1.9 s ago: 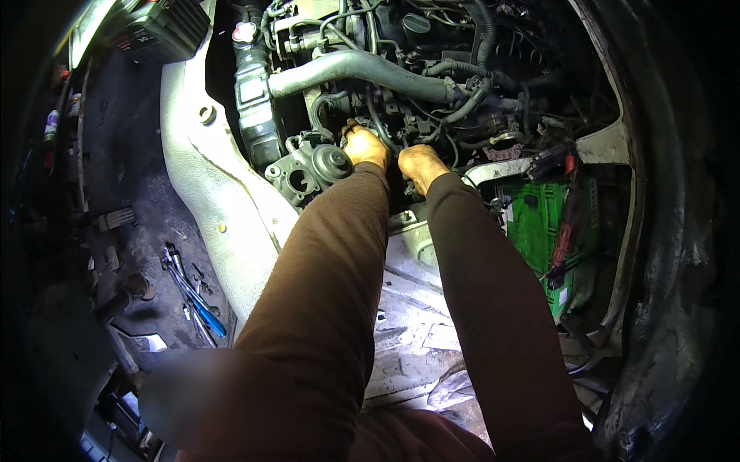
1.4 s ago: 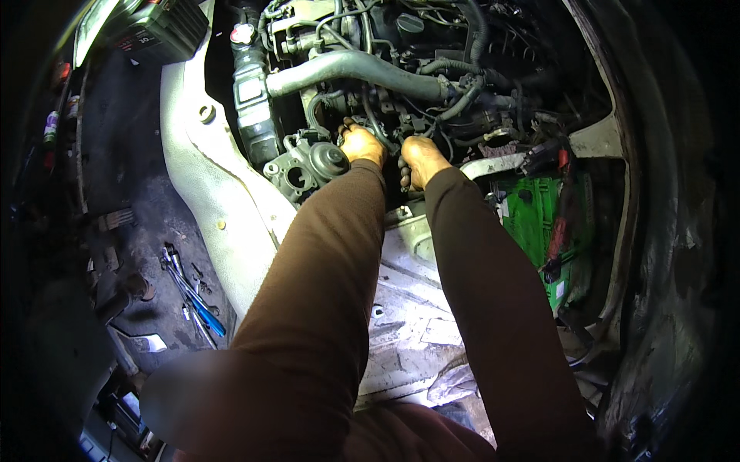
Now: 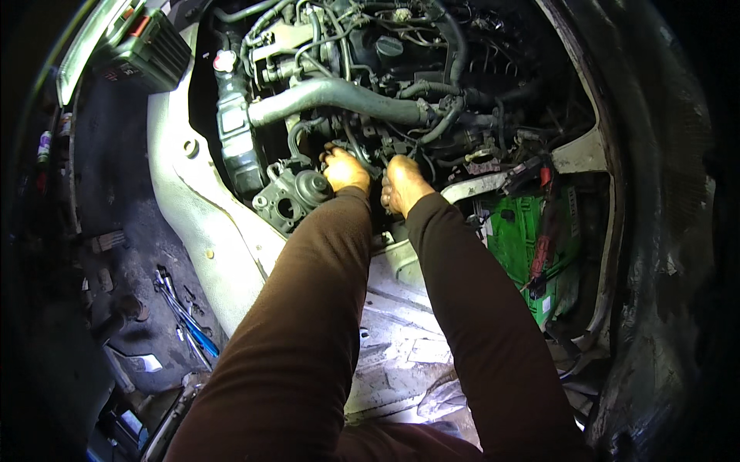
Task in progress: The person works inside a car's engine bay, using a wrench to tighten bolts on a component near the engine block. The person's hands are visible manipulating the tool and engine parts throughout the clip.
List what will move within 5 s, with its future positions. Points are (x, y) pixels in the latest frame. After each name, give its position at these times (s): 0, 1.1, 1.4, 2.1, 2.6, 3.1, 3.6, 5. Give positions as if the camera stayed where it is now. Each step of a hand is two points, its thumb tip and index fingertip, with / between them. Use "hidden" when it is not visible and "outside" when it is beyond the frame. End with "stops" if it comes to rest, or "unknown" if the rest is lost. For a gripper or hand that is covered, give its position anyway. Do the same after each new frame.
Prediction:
slim silver combination wrench: (380, 171) (401, 225) (393, 360) (379, 364) stops
left hand: (340, 156)/(333, 151) (346, 162)/(318, 142) (362, 170)/(324, 140) (348, 156)/(325, 141) (345, 160)/(322, 140) (347, 169)/(336, 160) (339, 164)/(335, 164) (323, 180)/(323, 180)
right hand: (393, 166)/(390, 169) (432, 259)/(428, 248) (429, 367)/(418, 350) (372, 168)/(377, 163) (380, 198)/(382, 196) (374, 205)/(372, 200) (366, 204)/(363, 197) (359, 205)/(359, 200)

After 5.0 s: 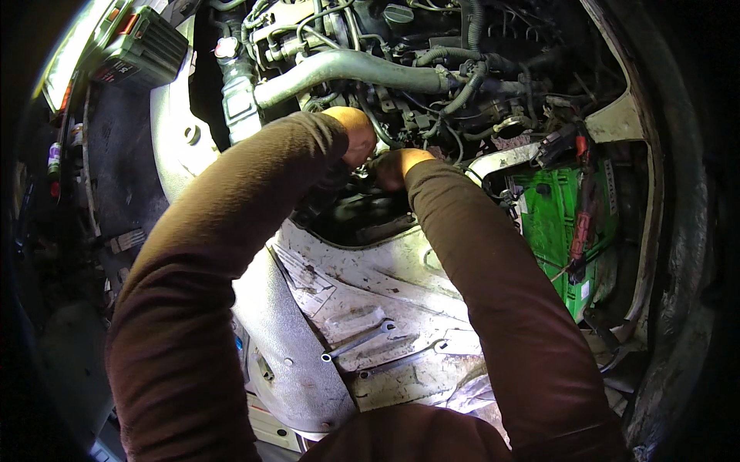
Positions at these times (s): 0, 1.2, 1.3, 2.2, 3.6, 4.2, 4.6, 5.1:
left hand: (345, 161)/(345, 162) (351, 165)/(358, 161) (349, 165)/(357, 164) (347, 156)/(349, 149) (356, 158)/(355, 150) stops
right hand: (385, 186)/(385, 181) (389, 181)/(386, 178) (389, 182)/(388, 180) (483, 132)/(479, 125) (446, 168)/(447, 163) (464, 160)/(471, 158) (414, 178)/(417, 175) (402, 171)/(404, 160)

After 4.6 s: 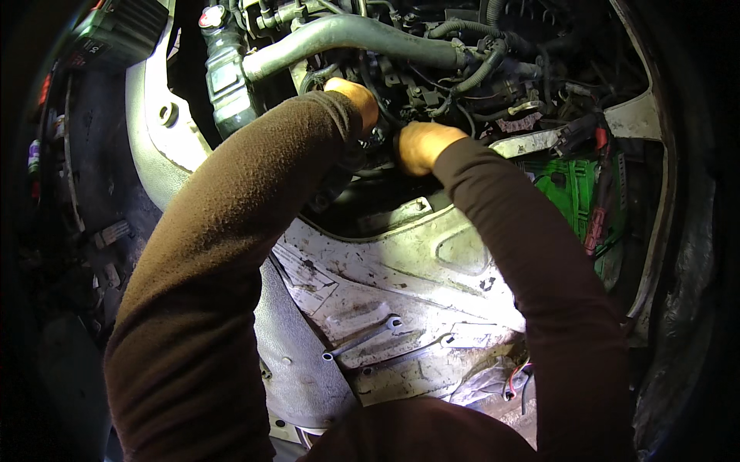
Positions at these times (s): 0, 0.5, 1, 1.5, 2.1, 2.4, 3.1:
right hand: (415, 159)/(417, 155) (399, 150)/(401, 138) (399, 142)/(401, 133) (385, 141)/(390, 100) (385, 113)/(393, 107) (389, 109)/(400, 110) (410, 150)/(402, 141)

